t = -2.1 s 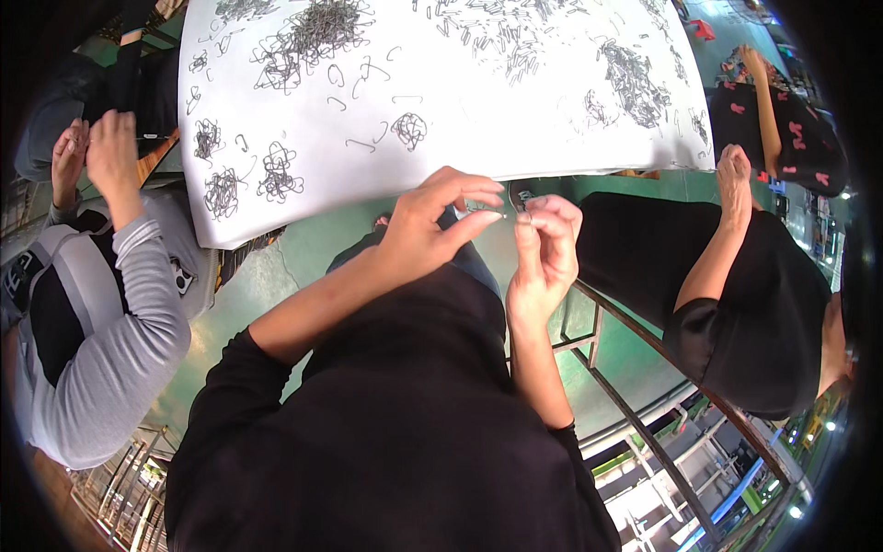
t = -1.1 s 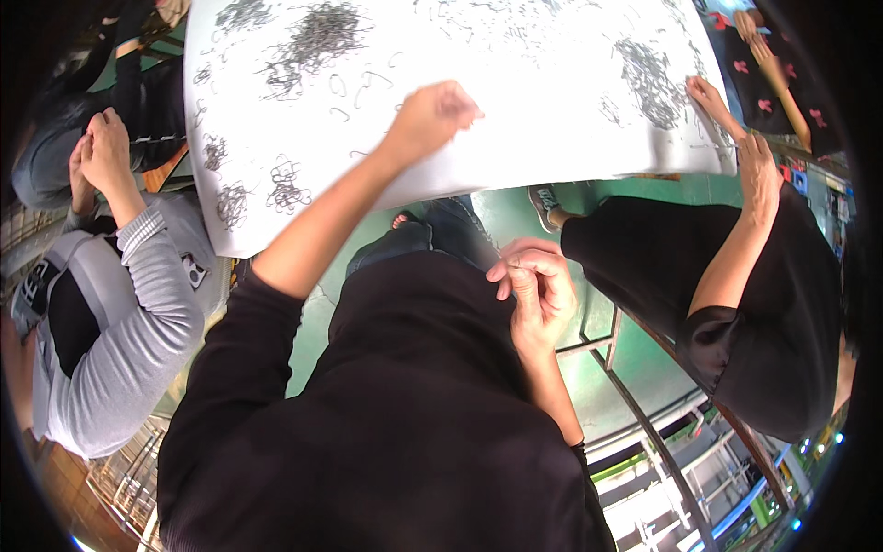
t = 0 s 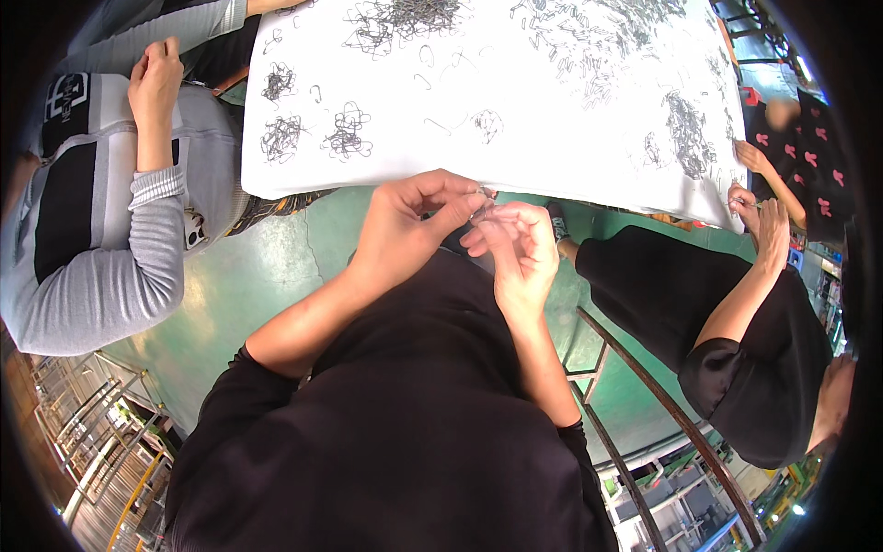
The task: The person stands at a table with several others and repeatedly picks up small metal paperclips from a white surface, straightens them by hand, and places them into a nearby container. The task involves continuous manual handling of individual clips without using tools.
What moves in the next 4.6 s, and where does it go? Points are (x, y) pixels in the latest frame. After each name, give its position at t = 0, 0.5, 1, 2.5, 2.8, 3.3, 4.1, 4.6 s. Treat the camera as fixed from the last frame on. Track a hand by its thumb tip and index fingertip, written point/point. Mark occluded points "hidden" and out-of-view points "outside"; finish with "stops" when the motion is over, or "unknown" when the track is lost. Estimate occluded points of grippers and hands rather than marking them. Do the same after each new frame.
long chain of metal clips and hooks: (477, 217) (447, 204) (443, 199) hidden (421, 178) (383, 193) (376, 211) (440, 274)
silver metal clip: (488, 195) (447, 157) (441, 157) hidden hidden hidden hidden hidden
dark wire hook: hidden hidden hidden hidden hidden hidden (470, 61) (532, 124)
left hand: (473, 200)/(484, 194) (440, 165)/(439, 164) (439, 168)/(432, 169) unknown
right hand: (486, 222)/(495, 212) (477, 217)/(486, 206) (469, 208)/(477, 198) (532, 91)/(534, 93) (557, 129)/(558, 129) (413, 99)/(409, 96) (476, 57)/(483, 63) (533, 136)/(532, 137)

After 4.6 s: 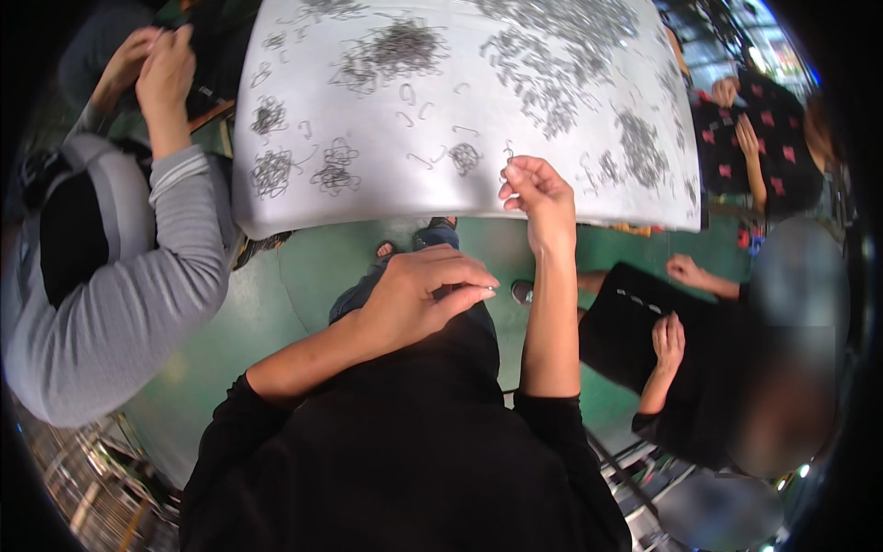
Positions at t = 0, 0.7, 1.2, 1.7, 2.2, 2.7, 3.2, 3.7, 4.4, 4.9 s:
long chain of metal clips and hooks: (444, 288) (491, 320) (571, 377) (510, 377) (485, 335) (477, 287) (506, 286) (489, 258) (468, 279) (495, 308)
dark wire hook: (508, 156) (571, 384) (594, 433) hidden hidden hidden hidden hidden hidden hidden
silver metal clip: hidden hidden hidden hidden (534, 110) (535, 167) (527, 286) (504, 269) hidden hidden
left hand: (480, 292)/(488, 283) (541, 374)/(556, 369) (569, 426)/(595, 415) (533, 192)/(536, 184) (535, 118)/(534, 110) (554, 170)/(557, 164) (520, 294)/(522, 287) (489, 274)/(496, 268) (475, 282)/(483, 275) (531, 359)/(541, 361)
right hand: (509, 166)/(508, 167) (566, 390)/(571, 386) (587, 436)/(592, 435) (548, 430)/(555, 433) (529, 384)/(537, 388) (522, 321)/(528, 325) (510, 305)/(515, 309) (485, 283)/(492, 284) (508, 151)/(510, 156) (584, 339)/(581, 336)

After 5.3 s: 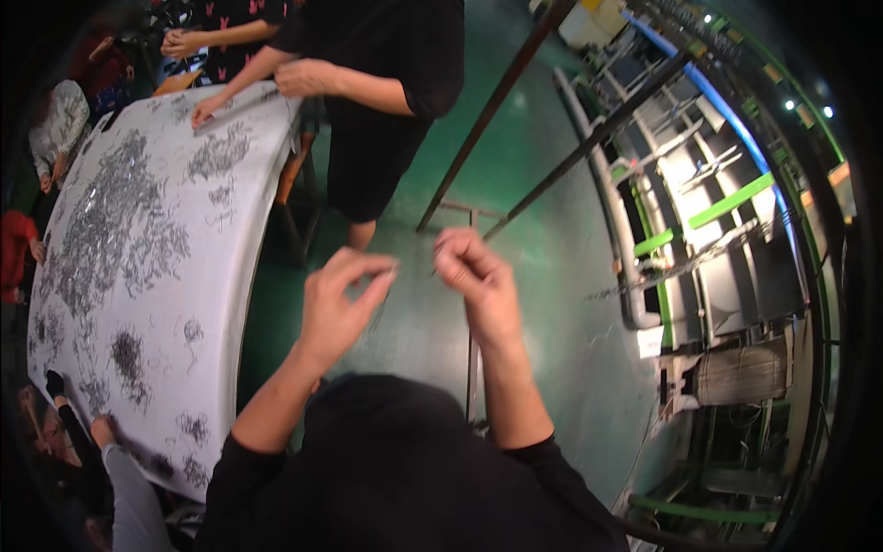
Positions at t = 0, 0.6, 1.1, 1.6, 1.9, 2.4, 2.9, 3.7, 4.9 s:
long chain of metal clips and hooks: (389, 269) (542, 268) (579, 330) (665, 290) (679, 282) (675, 275) (644, 284) (633, 283) (658, 231)
dark wire hook: (436, 265) (597, 264) (662, 290) hidden hidden hidden hidden hidden hidden
left hand: (386, 276)/(389, 263) (577, 277)/(583, 266) (638, 299)/(652, 279) (601, 271)/(612, 252) (550, 260)/(560, 244) (516, 258)/(524, 244) (434, 278)/(438, 265) (372, 329)/(374, 320) (398, 291)/(408, 277)
right hand: (438, 263)/(440, 261) (599, 268)/(592, 270) (667, 288)/(665, 287) (781, 239)/(777, 235) (798, 205)/(796, 203) (792, 198)/(795, 201) (712, 283)/(711, 289) (567, 293)/(569, 294) (415, 300)/(413, 295)

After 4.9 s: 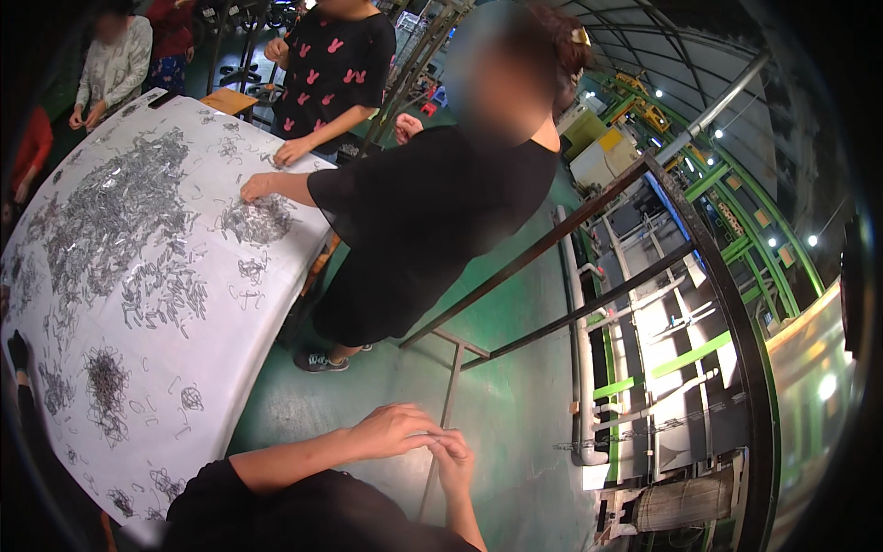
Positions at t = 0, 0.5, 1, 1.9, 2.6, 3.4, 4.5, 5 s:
short chain of metal clips and hooks: hidden hidden hidden (230, 310) (217, 331) (127, 360) (119, 482) (137, 485)
left hand: (430, 442)/(439, 432) (356, 413)/(356, 405) (286, 371)/(286, 361) (215, 333)/(209, 308) (201, 298)/(198, 298) (120, 363)/(119, 359) (124, 485)/(116, 479) (141, 489)/(132, 484)
right hand: (429, 443)/(429, 440) (360, 416)/(361, 408) (298, 380)/(303, 375) (239, 302)/(238, 294) (222, 324)/(225, 319) (137, 370)/(137, 366) (162, 386)/(146, 375) (184, 424)/(168, 419)

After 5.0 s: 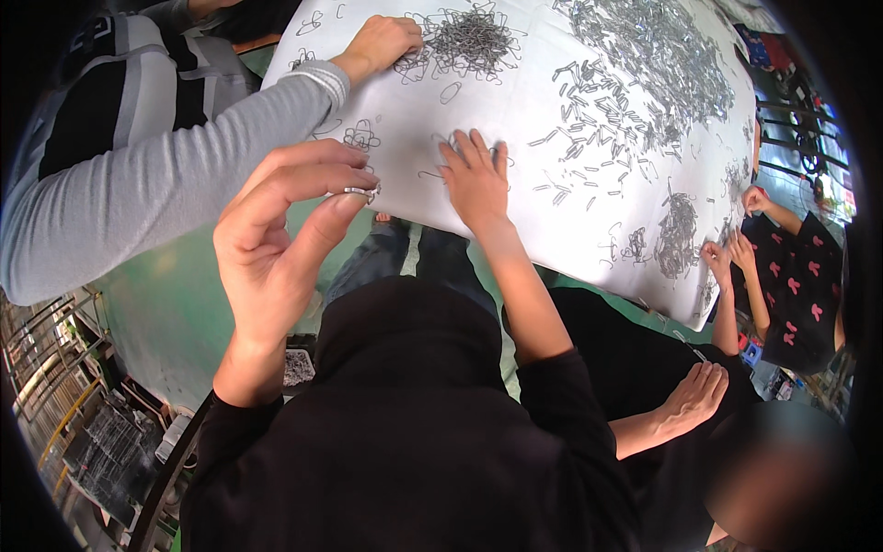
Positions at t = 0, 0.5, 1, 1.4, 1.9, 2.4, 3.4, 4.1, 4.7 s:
short chain of metal clips and hooks: (360, 192) (368, 217) (359, 221) (417, 222) (544, 240) (624, 234) (513, 120) (482, 121) (660, 179)
dark wire hook: hidden hidden (435, 172) (473, 171) (566, 239) (668, 248) hidden hidden hidden
dark wire hook: hidden hidden hidden hidden hidden hidden hidden (526, 112) (686, 179)
left hand: (355, 200)/(358, 182) (364, 225)/(366, 208) (355, 228)/(358, 211) (403, 229)/(414, 217) (524, 243)/(549, 230) (532, 139)/(531, 131) (555, 82)/(561, 66) (497, 90)/(518, 62) (630, 177)/(663, 141)
right hand: (448, 165)/(449, 140) (472, 133)/(472, 124) (449, 173)/(449, 163) (470, 187)/(471, 181) (563, 246)/(570, 244) (644, 243)/(661, 249) (540, 119)/(545, 113) (529, 115)/(533, 112) (677, 181)/(685, 178)

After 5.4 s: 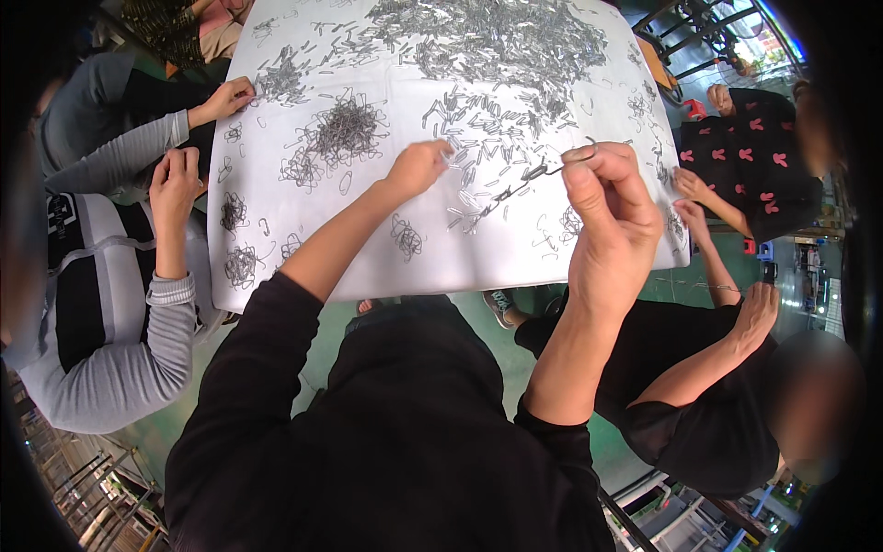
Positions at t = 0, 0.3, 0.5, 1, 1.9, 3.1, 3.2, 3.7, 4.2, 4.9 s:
short chain of metal clips and hooks: (519, 186) (473, 181) (438, 177) (208, 283) (253, 405) (331, 370) (340, 368) (357, 372) (360, 373) (375, 380)
small tangle of dark wire hooks: (406, 237) (406, 237) (406, 237) (406, 237) (406, 237) (336, 200) (341, 205) (331, 191) stops
dark wire hook: (578, 155) (513, 140) (481, 125) hidden hidden hidden hidden hidden hidden hidden
silver metal clip: (450, 152) (500, 77) (489, 83) (188, 224) hidden hidden hidden hidden hidden hidden
left hand: (451, 168)/(450, 160) (490, 90)/(493, 75) (483, 93)/(486, 77) (176, 272)/(161, 208) (256, 418)/(245, 415) (330, 380)/(323, 371) (337, 379)/(333, 370) (352, 381)/(350, 374) (353, 378)/(354, 371) (366, 385)/(370, 378)
right hand: (556, 169)/(569, 159) (499, 157)/(511, 147) (468, 143)/(480, 135) (375, 173)/(360, 161) (375, 203)/(378, 198) (356, 237)/(347, 208) (367, 236)/(361, 208) (362, 216)/(355, 191) (367, 197)/(370, 195) (355, 187)/(359, 184)

